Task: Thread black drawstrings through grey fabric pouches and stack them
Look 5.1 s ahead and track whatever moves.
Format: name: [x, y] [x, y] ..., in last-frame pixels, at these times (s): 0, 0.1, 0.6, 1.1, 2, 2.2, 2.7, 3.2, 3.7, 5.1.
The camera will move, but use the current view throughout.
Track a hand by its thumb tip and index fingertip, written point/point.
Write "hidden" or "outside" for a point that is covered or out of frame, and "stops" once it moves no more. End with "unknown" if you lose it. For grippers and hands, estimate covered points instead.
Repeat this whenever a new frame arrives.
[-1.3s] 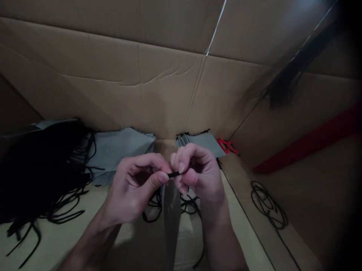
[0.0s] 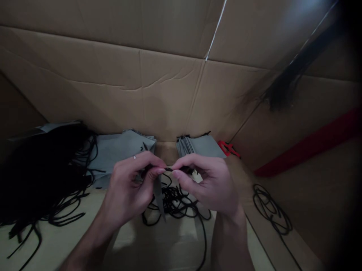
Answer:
grey fabric pouch with black drawstring: [158, 193] [158, 194] [145, 208] [163, 167] [160, 171] [161, 170] [157, 162] [157, 185] [164, 174] [167, 169]
small dark lighter: [196, 176] [196, 176] hidden hidden [200, 162] [198, 165] [193, 174] hidden hidden [189, 168]
left hand: [162, 166]/[165, 173] [161, 166]/[165, 173] [138, 180]/[135, 193] [151, 158]/[159, 144] [157, 155]/[162, 155] [157, 155]/[162, 155] [155, 154]/[154, 155] [164, 159]/[160, 152] [166, 161]/[163, 162] [171, 160]/[167, 155]
right hand: [174, 171]/[172, 173] [174, 171]/[172, 173] [170, 167]/[171, 143] [170, 155]/[167, 154] [179, 155]/[177, 153] [183, 153]/[181, 153] [173, 160]/[170, 171] [167, 161]/[162, 168] [177, 153]/[171, 162] [173, 156]/[168, 156]

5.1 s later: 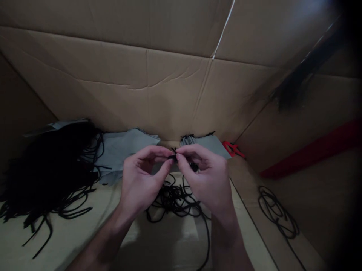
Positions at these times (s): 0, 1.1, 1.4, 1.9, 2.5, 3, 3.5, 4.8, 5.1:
grey fabric pouch with black drawstring: [173, 167] [168, 165] [169, 172] [170, 182] [175, 185] [173, 186] [175, 187] [171, 169] [174, 184]
small dark lighter: [195, 167] [188, 164] [187, 163] hidden hidden [191, 170] [193, 169] hidden hidden
left hand: [177, 159]/[172, 154] [169, 156]/[170, 152] [167, 161]/[171, 157] [169, 158]/[166, 157] [172, 156]/[171, 159] [170, 156]/[170, 160] [175, 159]/[171, 158] [171, 158]/[178, 150] [169, 159]/[174, 169]
right hand: [178, 155]/[174, 154] [177, 157]/[172, 159] [174, 161]/[171, 159] [170, 163]/[173, 160] [175, 159]/[179, 155] [175, 160]/[175, 158] [177, 160]/[176, 158] [174, 155]/[170, 152] [178, 157]/[177, 151]

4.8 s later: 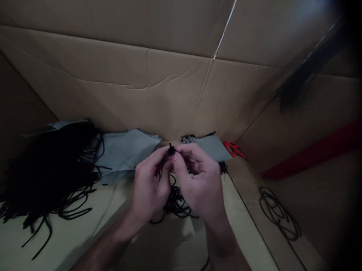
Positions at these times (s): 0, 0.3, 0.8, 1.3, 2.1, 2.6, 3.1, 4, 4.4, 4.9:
grey fabric pouch with black drawstring: [173, 169] [176, 186] [176, 195] [172, 189] [169, 199] [173, 201] [169, 204] [167, 216] [167, 206] [163, 209]
left hand: [172, 159]/[179, 150] [170, 160]/[176, 170] [173, 164]/[177, 166] [171, 164]/[173, 174] [170, 165]/[171, 177] [174, 166]/[176, 172] [173, 165]/[174, 174] [176, 166]/[177, 176] [174, 168]/[174, 180] [170, 163]/[169, 175]
right hand: [176, 155]/[171, 153] [179, 158]/[178, 151] [182, 157]/[180, 162] [195, 154]/[190, 162] [171, 177]/[183, 170] [185, 152]/[185, 161] [190, 151]/[190, 164] [179, 164]/[179, 161] [173, 172]/[177, 172] [180, 158]/[181, 159]

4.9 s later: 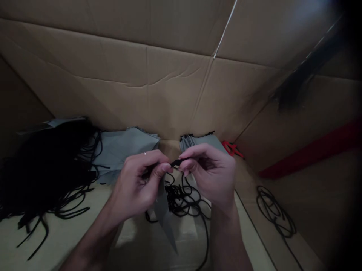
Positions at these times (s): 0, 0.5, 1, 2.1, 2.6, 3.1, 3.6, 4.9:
grey fabric pouch with black drawstring: [162, 209] [165, 201] [155, 212] [170, 213] [167, 216] [162, 216] [171, 211] [153, 220]
left hand: [170, 163]/[169, 174] [171, 161]/[167, 173] [171, 162]/[167, 176] [177, 162]/[176, 163] [172, 171]/[173, 169] [176, 167]/[175, 164] [177, 166]/[177, 170] [181, 172]/[170, 188]
right hand: [180, 157]/[181, 158] [190, 150]/[189, 162] [186, 154]/[186, 159] [178, 158]/[179, 161] [181, 163]/[178, 172] [174, 166]/[173, 153] [181, 156]/[179, 163] [175, 164]/[173, 170]

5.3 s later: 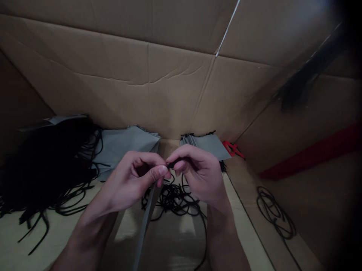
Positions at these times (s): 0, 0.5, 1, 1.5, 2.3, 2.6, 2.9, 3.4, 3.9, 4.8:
grey fabric pouch with black drawstring: [148, 215] [154, 213] [165, 214] [170, 194] [161, 187] [160, 194] [159, 201] [169, 167] [172, 170] [166, 193]
left hand: [175, 171]/[167, 183] [181, 167]/[176, 169] [179, 170]/[179, 172] [175, 163]/[177, 159] [169, 161]/[169, 169] [165, 155]/[163, 164] [156, 154]/[156, 168] [155, 156]/[166, 142] [168, 158]/[175, 151] [168, 160]/[172, 169]
right hand: [172, 159]/[168, 163] [179, 155]/[174, 163] [184, 158]/[177, 167] [177, 157]/[176, 152] [185, 147]/[184, 159] [199, 141]/[195, 143] [167, 164]/[164, 149] [174, 154]/[172, 153] [176, 154]/[173, 154] [178, 160]/[176, 155]

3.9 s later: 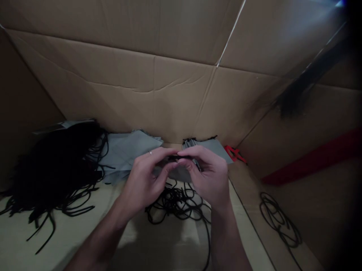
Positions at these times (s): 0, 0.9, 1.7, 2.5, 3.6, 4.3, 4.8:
grey fabric pouch with black drawstring: [178, 172] [173, 194] [171, 192] [165, 163] [199, 157] stops
left hand: [174, 161]/[181, 155] [174, 163]/[177, 172] [167, 160]/[173, 166] [170, 146]/[168, 158] [202, 169]/[201, 158] [201, 168]/[201, 156] [200, 168]/[198, 155]
right hand: [181, 158]/[179, 157] [183, 163]/[182, 159] [176, 162]/[177, 162] [172, 186]/[161, 161] [199, 158]/[201, 153] [198, 153]/[200, 151] [197, 153]/[199, 150]

